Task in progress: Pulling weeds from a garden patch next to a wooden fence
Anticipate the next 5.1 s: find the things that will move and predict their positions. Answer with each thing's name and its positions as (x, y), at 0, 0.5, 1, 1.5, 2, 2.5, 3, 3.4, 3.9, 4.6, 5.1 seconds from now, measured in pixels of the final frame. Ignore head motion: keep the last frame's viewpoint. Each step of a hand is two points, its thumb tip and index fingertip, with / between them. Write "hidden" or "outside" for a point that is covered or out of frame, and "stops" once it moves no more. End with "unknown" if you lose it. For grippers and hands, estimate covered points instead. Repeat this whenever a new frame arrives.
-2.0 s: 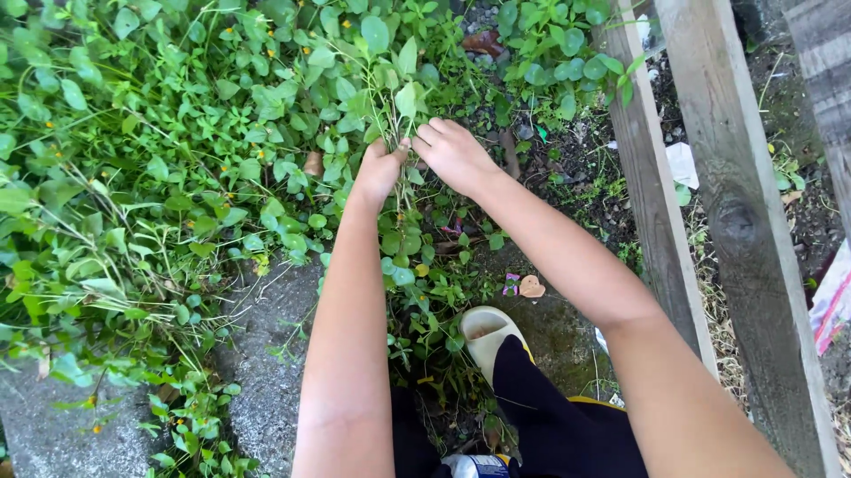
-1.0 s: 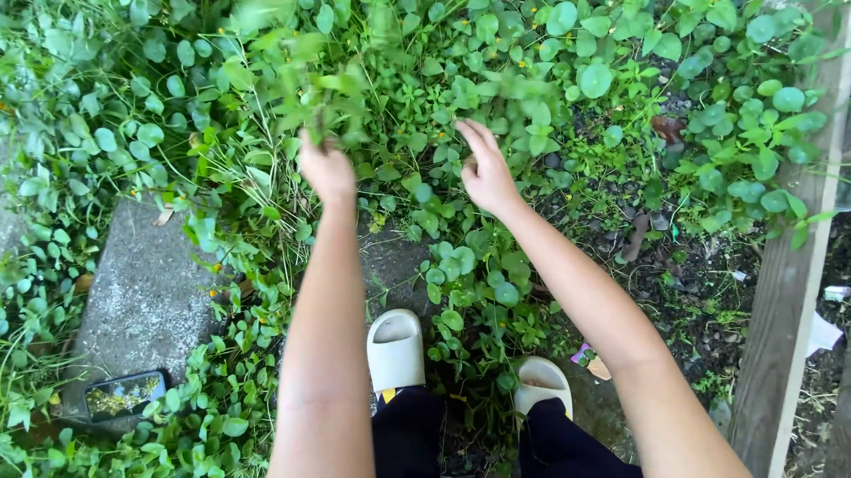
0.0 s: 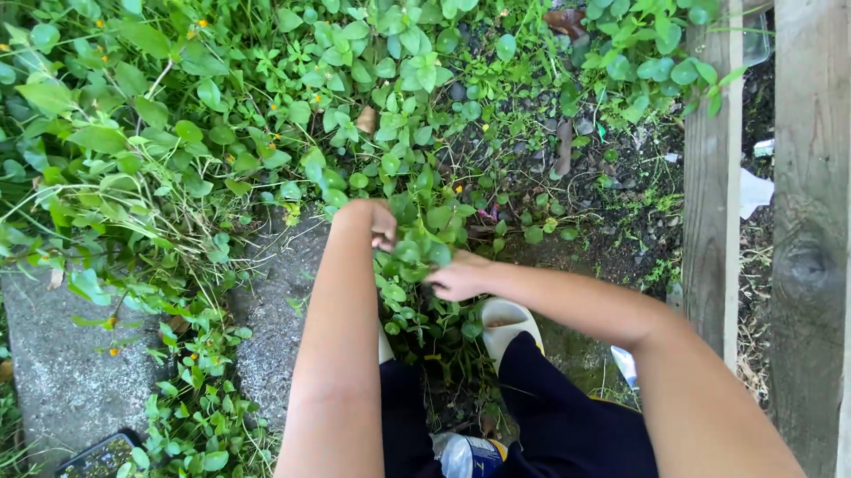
bunch of thin-stemmed leafy weeds: hidden hidden hidden hidden (437, 178) (435, 190) (484, 101) (470, 83) (385, 73) (408, 87) (418, 86)
left hand: (384, 249)/(383, 248) (404, 185)/(394, 179) (431, 232)/(428, 221) (436, 195)/(414, 159) (425, 190)/(417, 180) (423, 202)/(405, 188) (444, 132)/(437, 140) (427, 110)/(443, 117) (385, 98)/(398, 101) (401, 112)/(416, 122) (412, 113)/(423, 122)
right hand: (437, 292)/(437, 295) (478, 213)/(459, 195) (469, 210)/(452, 206) (460, 219)/(450, 217) (438, 197)/(434, 202) (434, 210)/(424, 218) (476, 122)/(458, 123) (478, 106)/(470, 96) (437, 234)/(449, 230) (429, 202)/(430, 212) (458, 139)/(448, 150)

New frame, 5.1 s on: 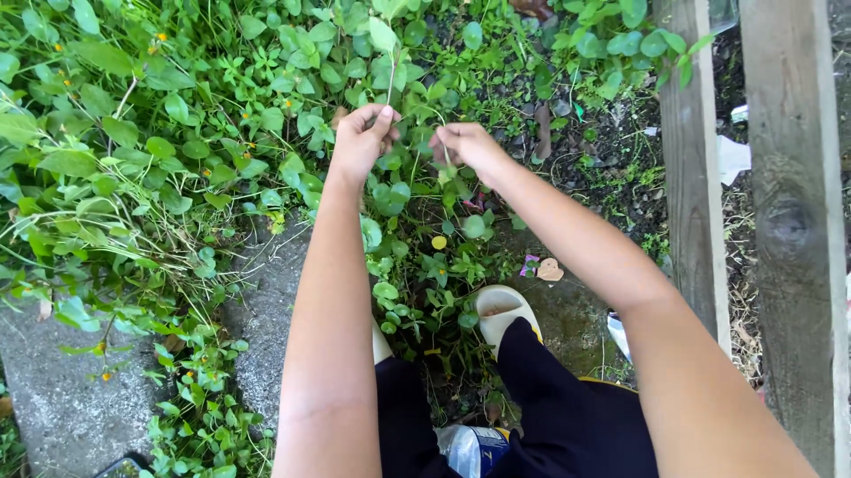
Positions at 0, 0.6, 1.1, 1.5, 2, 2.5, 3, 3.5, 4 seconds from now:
bunch of thin-stemmed leafy weeds: (391, 82) (426, 79) (353, 79) (364, 82) (369, 85) (370, 82) (426, 88) (435, 115) (397, 92)
left hand: (389, 110)/(401, 118) (421, 101)/(431, 100) (348, 103)/(364, 105) (360, 105)/(377, 107) (365, 110)/(381, 113) (365, 104)/(380, 110) (424, 110)/(431, 115) (423, 134)/(432, 145) (391, 111)/(402, 126)
right hand: (438, 132)/(430, 144) (430, 95)/(416, 91) (462, 162)/(463, 166) (423, 234)/(429, 220) (419, 196)/(419, 201) (403, 208)/(403, 213) (445, 111)/(433, 113) (431, 118)/(430, 121) (445, 218)/(448, 209)

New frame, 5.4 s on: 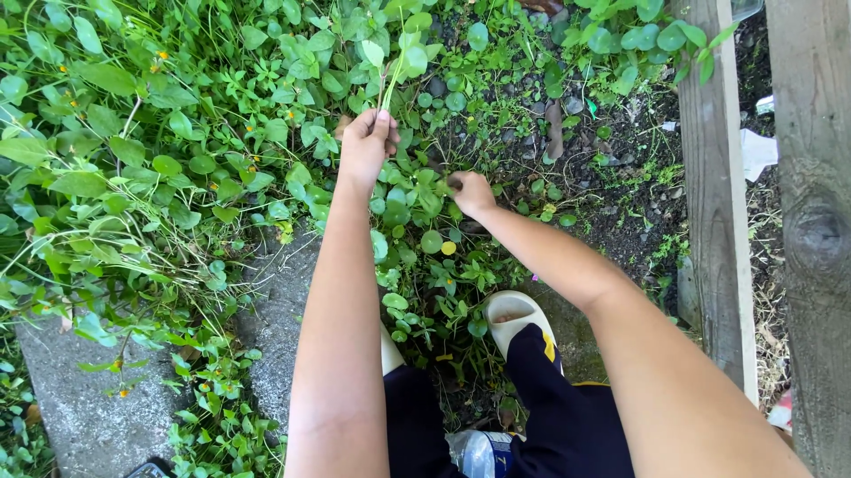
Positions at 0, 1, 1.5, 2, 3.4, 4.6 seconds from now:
bunch of thin-stemmed leafy weeds: (387, 90) (390, 88) (391, 83) (396, 84) (413, 106) (365, 22)
left hand: (385, 112)/(398, 127) (388, 110)/(401, 125) (390, 110)/(404, 120) (396, 112)/(410, 116) (408, 119)/(417, 128) (351, 16)/(367, 40)
right hand: (446, 193)/(441, 187) (459, 178)/(454, 193) (469, 111)/(458, 123) (504, 88)/(490, 98) (418, 162)/(408, 164) (451, 145)/(444, 142)

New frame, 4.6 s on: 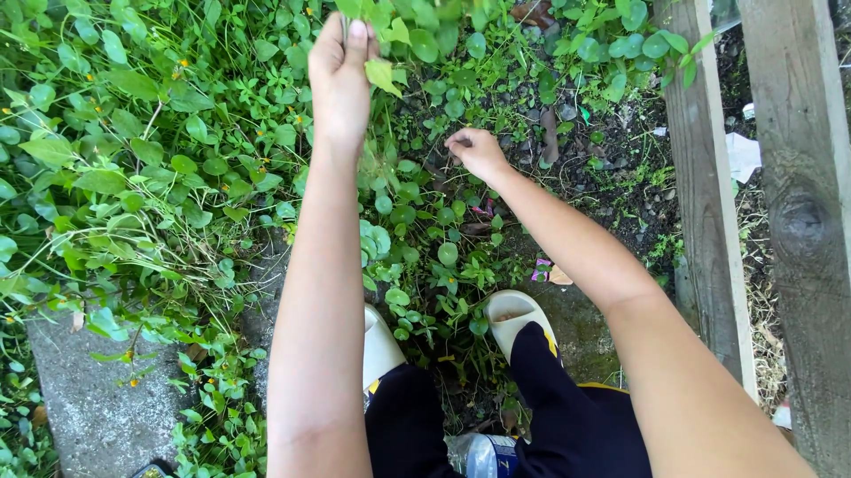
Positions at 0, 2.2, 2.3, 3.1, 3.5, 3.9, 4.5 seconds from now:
bunch of thin-stemmed leafy weeds: (372, 27) (384, 39) (397, 34) (232, 15) (318, 80) (336, 92) (349, 92)
left hand: (360, 22)/(375, 43) (384, 61)/(399, 65) (403, 61)/(417, 63) outside (324, 111)/(337, 99) (337, 116)/(353, 112) (350, 114)/(367, 112)
right hand: (452, 148)/(445, 146) outside/(464, 1) outside (446, 144)/(436, 144) (422, 206)/(415, 186) (397, 188)/(395, 184) (467, 212)/(465, 205)

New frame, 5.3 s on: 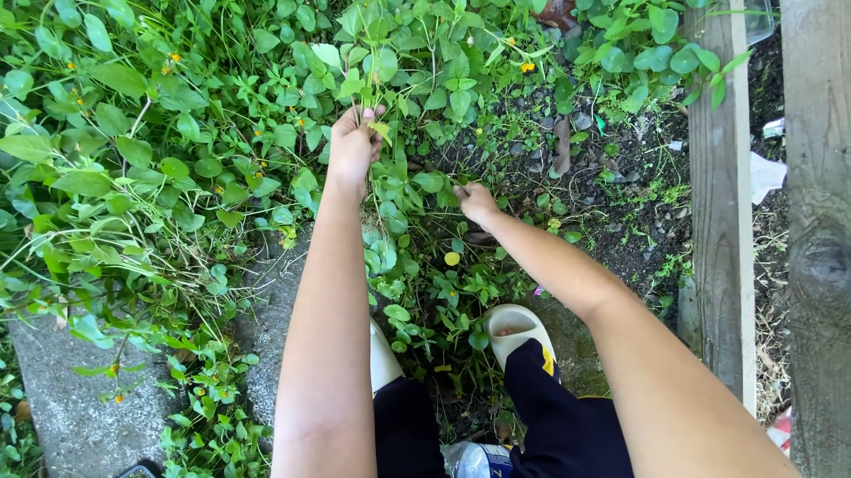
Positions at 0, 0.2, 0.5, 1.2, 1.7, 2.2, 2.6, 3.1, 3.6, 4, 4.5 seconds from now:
bunch of thin-stemmed leafy weeds: (367, 88) (371, 85) (376, 84) (405, 96) (432, 92) (407, 97) (387, 98) (393, 92) (395, 92) (405, 95) (374, 98)
left hand: (367, 110)/(384, 112) (370, 110)/(389, 111) (374, 109)/(393, 111) (412, 119)/(423, 134) (438, 116)/(448, 120) (408, 127)/(421, 134) (389, 125)/(404, 128) (395, 120)/(408, 127) (399, 122)/(410, 130) (407, 123)/(417, 131) (373, 127)/(384, 136)
right hand: (451, 191)/(453, 203) (453, 192)/(453, 204) (453, 194)/(453, 211) (482, 150)/(474, 169) (447, 110)/(436, 116) (455, 140)/(446, 134) (471, 197)/(466, 187) (471, 165)/(467, 173) (478, 158)/(469, 166) (456, 126)/(447, 120) (395, 122)/(392, 118)

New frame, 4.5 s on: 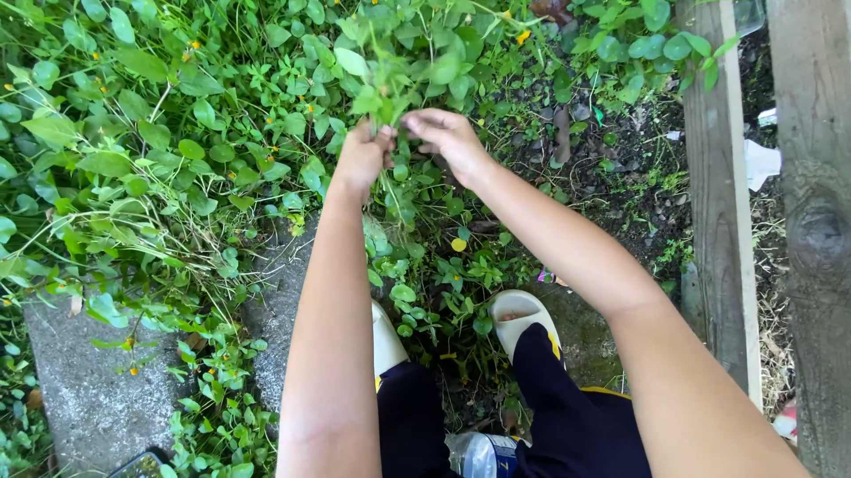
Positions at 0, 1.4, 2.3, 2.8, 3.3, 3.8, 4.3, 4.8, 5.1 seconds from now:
bunch of thin-stemmed leafy weeds: (388, 98) (342, 99) (416, 80) (371, 95) (358, 102) (362, 105) stops
left hand: (387, 126)/(398, 135) (345, 128)/(360, 134) (420, 105)/(429, 112) (383, 122)/(393, 127) (368, 130)/(374, 132) (376, 133)/(381, 136) (378, 133)/(386, 136) stops
right hand: (409, 120)/(406, 117) (417, 199)/(419, 203) (438, 112)/(426, 104) (432, 152)/(431, 145) (438, 186)/(433, 184) (407, 193)/(411, 200) (433, 170)/(425, 169) (447, 213)/(438, 207) (434, 214)/(420, 208)

